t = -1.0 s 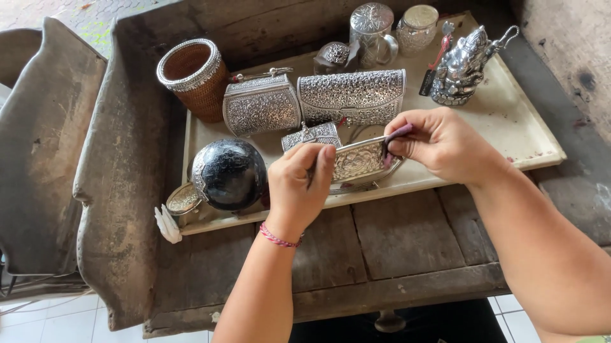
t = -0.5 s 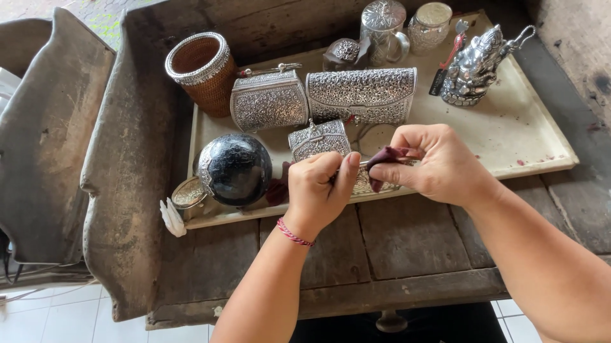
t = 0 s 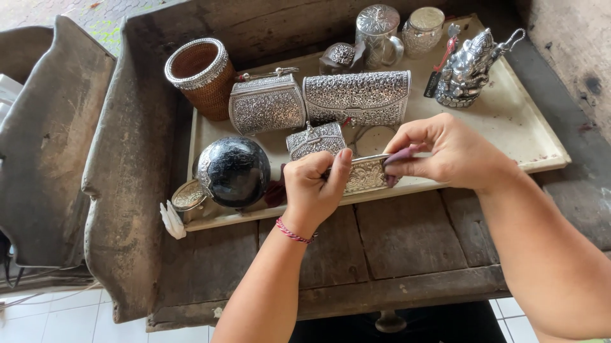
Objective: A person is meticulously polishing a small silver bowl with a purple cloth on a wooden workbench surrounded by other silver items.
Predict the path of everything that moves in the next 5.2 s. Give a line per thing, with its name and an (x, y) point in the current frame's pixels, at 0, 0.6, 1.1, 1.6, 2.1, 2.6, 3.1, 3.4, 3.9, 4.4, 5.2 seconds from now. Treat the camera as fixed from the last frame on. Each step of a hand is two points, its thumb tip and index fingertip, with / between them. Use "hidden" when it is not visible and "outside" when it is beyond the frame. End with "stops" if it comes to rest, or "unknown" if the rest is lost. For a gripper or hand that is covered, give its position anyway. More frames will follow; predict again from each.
purple polishing cloth: (397, 160) (397, 161) (400, 166) (405, 157) (404, 162) (400, 157) (403, 161) (372, 171) (377, 168) (382, 176) (404, 163)
left hand: (346, 153)/(325, 186) (350, 154)/(329, 187) (352, 155)/(338, 185) (346, 150)/(332, 184) (340, 149)/(329, 184) (329, 146)/(322, 181) (340, 151)/(327, 185) (355, 158)/(339, 185) (350, 158)/(332, 187) (362, 162)/(339, 191) (344, 155)/(323, 189)
right hand: (388, 176)/(385, 165) (388, 179)/(386, 162) (382, 188)/(384, 168) (391, 174)/(386, 156) (392, 176)/(382, 159) (391, 170)/(382, 158) (391, 179)/(383, 169) (356, 192)/(366, 183) (365, 182)/(379, 177) (373, 193)/(377, 178) (399, 179)/(392, 163)

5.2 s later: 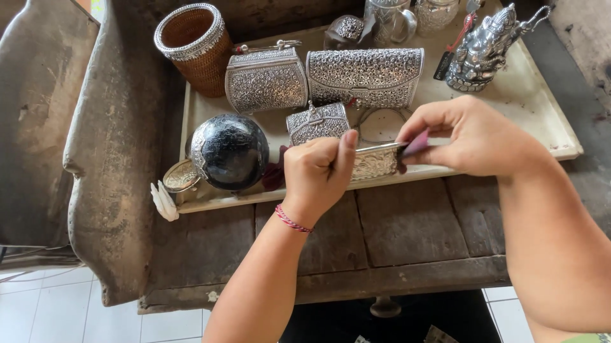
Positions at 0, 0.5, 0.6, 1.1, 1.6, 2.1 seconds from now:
purple polishing cloth: (412, 148) (401, 152) (405, 149) (384, 155) (404, 149) (406, 147)
left hand: (350, 137)/(326, 173) (344, 133)/(321, 169) (344, 133)/(322, 169) (381, 160)/(346, 165) (360, 139)/(342, 174) (360, 139)/(337, 171)
right hand: (406, 165)/(399, 148) (394, 169)/(379, 143) (397, 167)/(383, 142) (380, 182)/(371, 160) (388, 168)/(387, 150) (395, 164)/(391, 151)

